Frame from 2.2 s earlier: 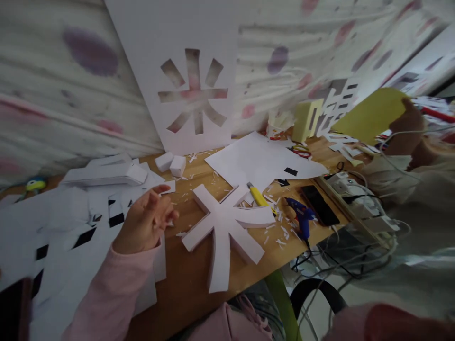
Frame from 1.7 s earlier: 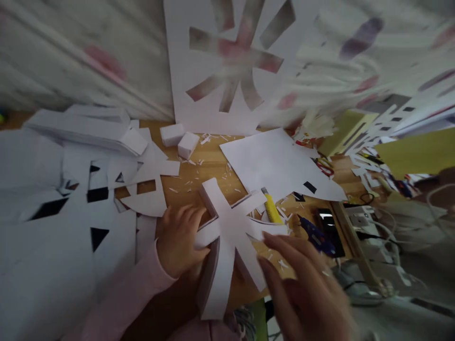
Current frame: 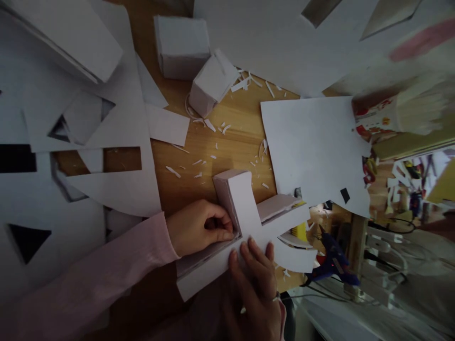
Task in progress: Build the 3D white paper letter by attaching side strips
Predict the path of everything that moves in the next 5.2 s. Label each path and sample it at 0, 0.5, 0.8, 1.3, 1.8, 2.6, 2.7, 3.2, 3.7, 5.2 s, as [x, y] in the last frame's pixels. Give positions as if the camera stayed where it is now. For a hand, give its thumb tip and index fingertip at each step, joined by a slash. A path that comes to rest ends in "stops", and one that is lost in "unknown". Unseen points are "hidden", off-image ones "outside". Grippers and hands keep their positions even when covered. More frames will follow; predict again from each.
left hand: [234, 235]/[230, 238] [233, 238]/[229, 239] [234, 239]/[228, 236] [238, 245]/[233, 239] [240, 242]/[235, 238] [236, 246]/[235, 242] [236, 246]/[235, 242] [237, 243]/[234, 243] [236, 241]/[233, 246] [234, 240]/[230, 249]
right hand: [236, 284]/[230, 254] [234, 297]/[230, 257] [252, 291]/[242, 272] [274, 274]/[277, 247] [248, 291]/[279, 241] [231, 266]/[272, 240] [230, 265]/[271, 239] [232, 260]/[268, 238] [231, 261]/[267, 240] [229, 263]/[266, 236]

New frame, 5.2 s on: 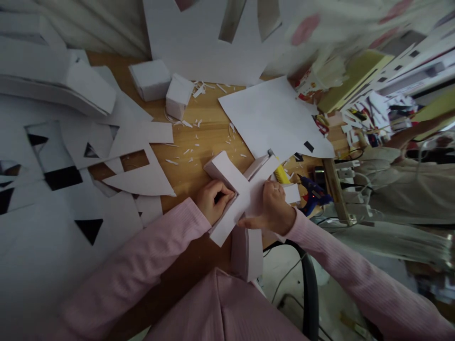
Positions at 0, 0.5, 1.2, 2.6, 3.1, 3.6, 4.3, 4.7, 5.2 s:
right hand: [236, 216]/[256, 188] [231, 209]/[256, 189] [226, 206]/[257, 185] [225, 206]/[256, 182] [225, 204]/[255, 181] [224, 204]/[255, 183] [223, 202]/[253, 182] stops

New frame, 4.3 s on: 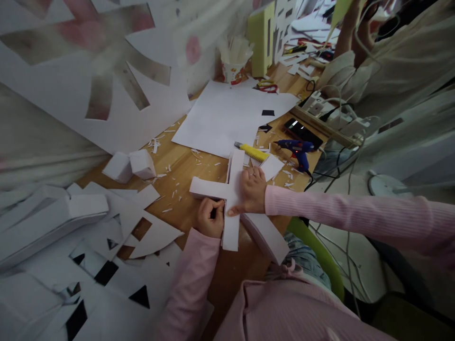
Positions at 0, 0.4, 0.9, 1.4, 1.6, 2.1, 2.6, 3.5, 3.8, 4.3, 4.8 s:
left hand: [224, 201]/[221, 208] [224, 201]/[220, 210] [223, 201]/[221, 207] [223, 200]/[221, 199] [222, 200]/[221, 199] [220, 211]/[225, 205] [221, 213]/[232, 207] [219, 222]/[233, 205] [218, 225]/[233, 206] stops

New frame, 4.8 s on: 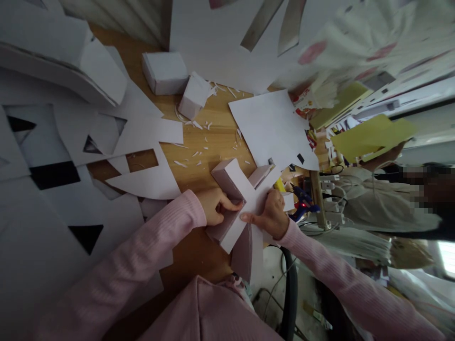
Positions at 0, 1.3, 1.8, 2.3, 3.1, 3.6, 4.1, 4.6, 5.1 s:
white 3D paper letter: [253, 200] [253, 201] [252, 207] [250, 208] stops
left hand: [217, 217]/[242, 210] [218, 232]/[243, 209] [217, 238]/[239, 214] [221, 242]/[236, 213] [222, 242]/[233, 210] [224, 244]/[234, 212] [223, 245]/[234, 212] [224, 242]/[233, 210] [223, 232]/[239, 215]
right hand: [238, 219]/[262, 199] [237, 217]/[260, 196] [234, 234]/[257, 192] [234, 231]/[258, 191] [233, 224]/[258, 191] [232, 219]/[257, 191] [235, 223]/[258, 192] [234, 226]/[258, 191] [233, 222]/[256, 192]

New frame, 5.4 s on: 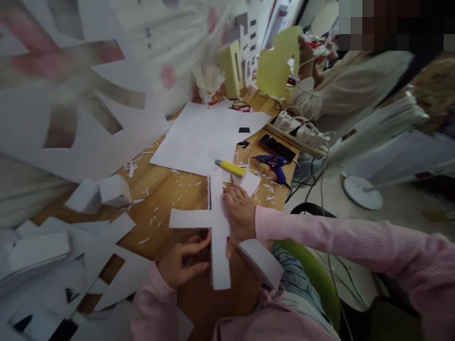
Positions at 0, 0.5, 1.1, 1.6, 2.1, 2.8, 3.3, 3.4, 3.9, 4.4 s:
right hand: [216, 245]/[218, 200] [222, 254]/[219, 200] [223, 250]/[220, 198] [222, 247]/[220, 198] [224, 252]/[220, 198] [224, 250]/[220, 199] [224, 250]/[220, 198] [225, 251]/[220, 198] [223, 250]/[220, 197] [222, 248]/[220, 199]

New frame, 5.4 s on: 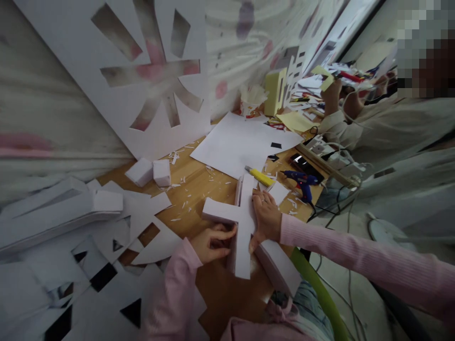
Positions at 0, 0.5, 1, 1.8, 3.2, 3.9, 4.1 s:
right hand: [242, 247]/[246, 200] [236, 237]/[245, 203] [236, 239]/[245, 202] [243, 247]/[246, 200] [244, 246]/[246, 199] [246, 247]/[246, 199] [248, 251]/[247, 199]

